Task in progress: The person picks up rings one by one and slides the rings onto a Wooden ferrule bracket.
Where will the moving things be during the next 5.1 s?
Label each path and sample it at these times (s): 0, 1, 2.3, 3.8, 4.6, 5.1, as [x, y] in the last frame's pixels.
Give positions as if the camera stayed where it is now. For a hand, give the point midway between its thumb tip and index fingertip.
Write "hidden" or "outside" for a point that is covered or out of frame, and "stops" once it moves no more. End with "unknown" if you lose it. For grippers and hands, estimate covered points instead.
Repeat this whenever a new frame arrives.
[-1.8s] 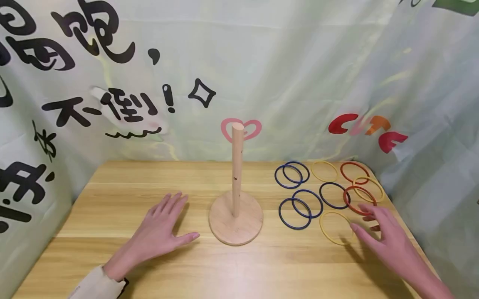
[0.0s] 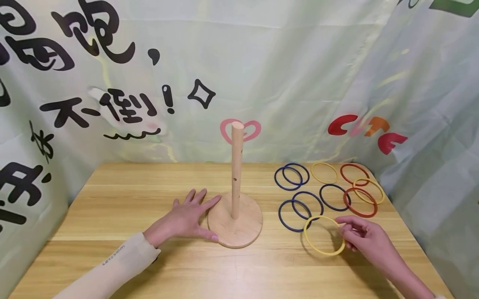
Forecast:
yellow plastic ring: [324, 236] [286, 166] [235, 189] [236, 219] stops
right hand: [341, 227] [310, 157] [255, 182] [271, 208] [309, 208] [306, 210]

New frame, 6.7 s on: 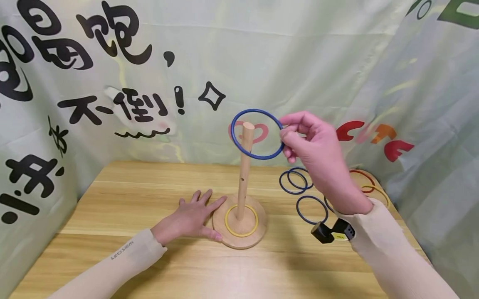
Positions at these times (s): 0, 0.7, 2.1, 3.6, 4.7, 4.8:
blue plastic ring: [257, 134] [243, 180] [242, 219] stops
blue plastic ring: [312, 210] [312, 210] [312, 210] [291, 209] [259, 143] [253, 142]
right hand: [284, 129] [265, 176] [268, 211] [302, 210] [288, 138] [282, 137]

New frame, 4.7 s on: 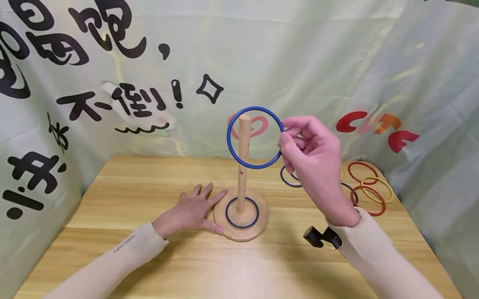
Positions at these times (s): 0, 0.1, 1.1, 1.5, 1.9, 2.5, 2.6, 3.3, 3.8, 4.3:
blue plastic ring: [256, 137] [250, 137] [244, 195] [245, 208] stops
blue plastic ring: [294, 175] [294, 175] [294, 175] [294, 175] [294, 175] [294, 175] [294, 175] [298, 177] [290, 179] [270, 199]
right hand: [285, 132] [280, 131] [264, 190] [262, 203] [261, 205] [281, 197] [287, 191] [294, 188] [296, 185] [289, 187]

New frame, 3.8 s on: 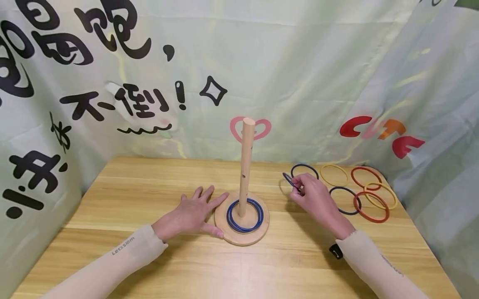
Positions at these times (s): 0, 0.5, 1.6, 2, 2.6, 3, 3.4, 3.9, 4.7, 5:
blue plastic ring: [293, 183] [273, 203] [251, 140] [245, 174] [244, 207] [244, 214] stops
blue plastic ring: [305, 175] [305, 175] [305, 175] [305, 175] [305, 175] [305, 175] [305, 175] [304, 175] [290, 178] [283, 177]
right hand: [299, 189] [292, 191] [278, 136] [266, 171] [261, 203] [260, 208] [279, 193] [300, 183] [294, 183] [292, 177]

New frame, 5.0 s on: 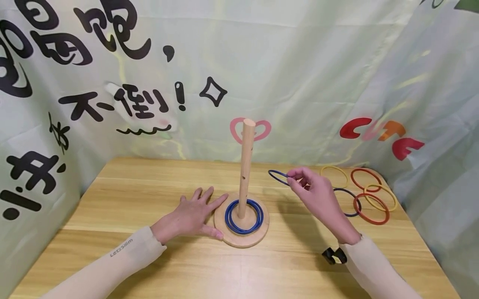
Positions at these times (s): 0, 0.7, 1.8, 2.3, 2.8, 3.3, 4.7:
blue plastic ring: [283, 179] [274, 151] [240, 188] [244, 209] [245, 213] stops
blue plastic ring: [345, 202] [345, 202] [345, 202] [345, 202] [345, 202] [345, 202] [286, 218]
right hand: [292, 179] [306, 144] [259, 181] [259, 201] [264, 205] [310, 199] [301, 210]

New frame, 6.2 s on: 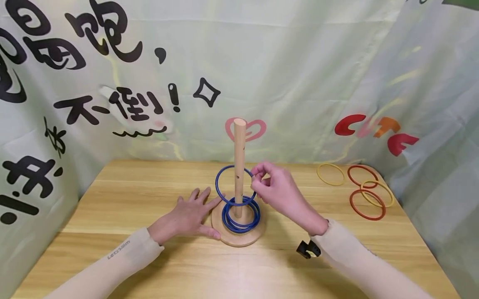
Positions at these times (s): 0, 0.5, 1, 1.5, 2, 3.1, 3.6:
blue plastic ring: [237, 185] [236, 211] [236, 213] [240, 212] stops
right hand: [258, 180] [253, 203] [252, 206] [254, 204] [266, 199] [357, 203] [360, 214]

